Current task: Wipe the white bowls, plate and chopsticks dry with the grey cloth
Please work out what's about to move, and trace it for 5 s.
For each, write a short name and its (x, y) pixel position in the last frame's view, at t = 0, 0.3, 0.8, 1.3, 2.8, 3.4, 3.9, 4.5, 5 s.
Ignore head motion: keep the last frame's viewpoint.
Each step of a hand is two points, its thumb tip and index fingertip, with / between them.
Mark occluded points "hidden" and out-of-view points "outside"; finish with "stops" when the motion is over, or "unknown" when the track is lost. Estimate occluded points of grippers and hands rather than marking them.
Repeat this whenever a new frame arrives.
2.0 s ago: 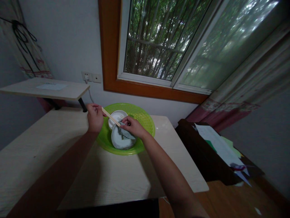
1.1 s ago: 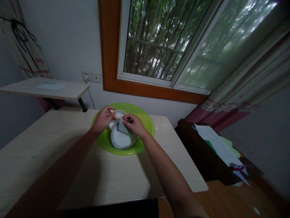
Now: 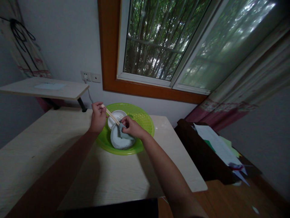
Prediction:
pair of wooden chopsticks: (116, 121) (116, 121) (111, 118) (109, 118) (120, 117) (119, 116) (119, 117) (117, 109) (119, 117)
grey cloth: (124, 131) (124, 132) (124, 133) (124, 133) (126, 123) (126, 120) (125, 121) (123, 123) (126, 122)
left hand: (106, 108)/(102, 104) (106, 108)/(103, 104) (102, 106)/(96, 102) (98, 106)/(92, 102) (119, 116)/(116, 114) (115, 111)/(112, 111) (116, 113)/(113, 112) (105, 107)/(103, 107) (117, 113)/(115, 113)
right hand: (123, 131)/(122, 123) (123, 131)/(122, 124) (123, 131)/(123, 125) (123, 131)/(123, 125) (126, 118)/(126, 118) (128, 120)/(126, 114) (130, 121)/(127, 118) (131, 121)/(133, 121) (131, 116)/(133, 116)

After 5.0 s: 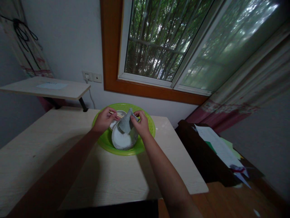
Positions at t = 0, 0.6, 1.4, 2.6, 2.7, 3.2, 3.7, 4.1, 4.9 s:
left hand: (118, 113)/(116, 113) (118, 114)/(116, 114) (117, 113)/(114, 112) (114, 112)/(113, 110) (112, 110)/(111, 109) (114, 112)/(113, 111) (118, 114)/(117, 114) (106, 107)/(106, 107) (118, 117)/(118, 116)
right hand: (132, 116)/(134, 116) (132, 115)/(134, 114) (123, 122)/(123, 118) (125, 121)/(124, 119) (124, 121)/(124, 118) (126, 118)/(125, 119) (124, 121)/(123, 119) (123, 122)/(123, 122) (123, 122)/(123, 122)

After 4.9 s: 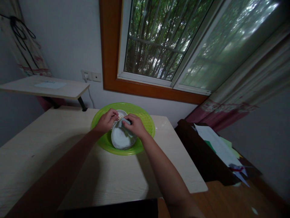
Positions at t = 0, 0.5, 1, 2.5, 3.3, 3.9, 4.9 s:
pair of wooden chopsticks: (119, 119) (117, 118) (117, 119) (120, 120) (119, 121) (122, 125) (115, 123)
grey cloth: (124, 125) (126, 127) (126, 129) (125, 128) (125, 129) (124, 130) (125, 134)
left hand: (118, 116)/(117, 116) (103, 106)/(102, 106) (103, 106)/(102, 106) (120, 119)/(120, 117) (109, 109)/(108, 107) (118, 116)/(116, 113) (100, 106)/(95, 104)
right hand: (123, 122)/(122, 121) (123, 123)/(123, 123) (123, 123)/(123, 124) (123, 123)/(123, 123) (123, 127)/(123, 126) (122, 127)/(123, 126) (122, 131)/(124, 131)

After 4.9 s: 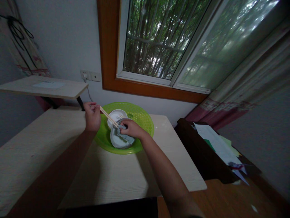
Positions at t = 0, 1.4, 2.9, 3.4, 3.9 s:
pair of wooden chopsticks: (114, 122) (107, 117) (116, 117) (108, 114) (112, 115)
grey cloth: (124, 133) (127, 129) (121, 123) (122, 123) (135, 115)
left hand: (98, 106)/(94, 104) (88, 106)/(87, 106) (114, 112)/(113, 109) (96, 107)/(87, 104) (97, 107)/(92, 105)
right hand: (121, 131)/(123, 130) (126, 126)/(126, 126) (121, 122)/(120, 118) (122, 123)/(122, 119) (135, 113)/(136, 110)

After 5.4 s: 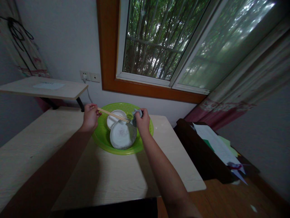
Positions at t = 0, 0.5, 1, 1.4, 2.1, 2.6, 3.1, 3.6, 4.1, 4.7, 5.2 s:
pair of wooden chopsticks: (113, 116) (120, 123) (124, 117) (127, 114) (122, 123) (117, 127) (120, 127) (115, 127) (120, 127) (115, 128) (120, 127)
grey cloth: (136, 117) (123, 123) (123, 120) (127, 120) (143, 118) (122, 128) (135, 127) (119, 128) (139, 129) (119, 128) (137, 129)
left hand: (98, 107)/(95, 105) (118, 105)/(117, 103) (118, 110)/(117, 109) (123, 125)/(118, 127) (111, 126)/(110, 130) stops
right hand: (137, 112)/(138, 111) (121, 121)/(121, 121) (123, 117)/(127, 116) (129, 113)/(132, 113) (143, 113)/(143, 112) (119, 130)/(116, 126) (133, 129)/(131, 126) (117, 129)/(116, 126) (136, 130)/(134, 128) (117, 130)/(115, 127) (134, 130)/(132, 127)

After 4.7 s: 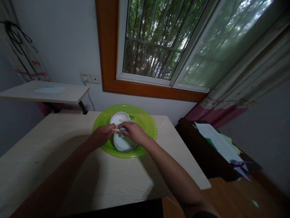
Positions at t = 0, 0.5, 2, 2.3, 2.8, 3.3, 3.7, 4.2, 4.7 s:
grey cloth: (123, 131) (141, 131) (123, 129) (121, 132) (121, 132) (123, 132) (133, 133) (129, 132) (124, 133)
left hand: (116, 130)/(113, 134) (115, 129)/(113, 132) (115, 130)/(113, 132) (114, 130)/(114, 132) (114, 130)/(114, 133) (115, 131)/(114, 135) (113, 127)/(112, 129) (118, 129)/(119, 129) (116, 130)/(115, 134)
right hand: (121, 132)/(119, 129) (138, 131)/(136, 129) (123, 126)/(124, 124) (120, 132)/(118, 126) (122, 134)/(119, 128) (126, 135)/(121, 128) (136, 134)/(131, 128) (132, 134)/(127, 128) (127, 135)/(123, 129)

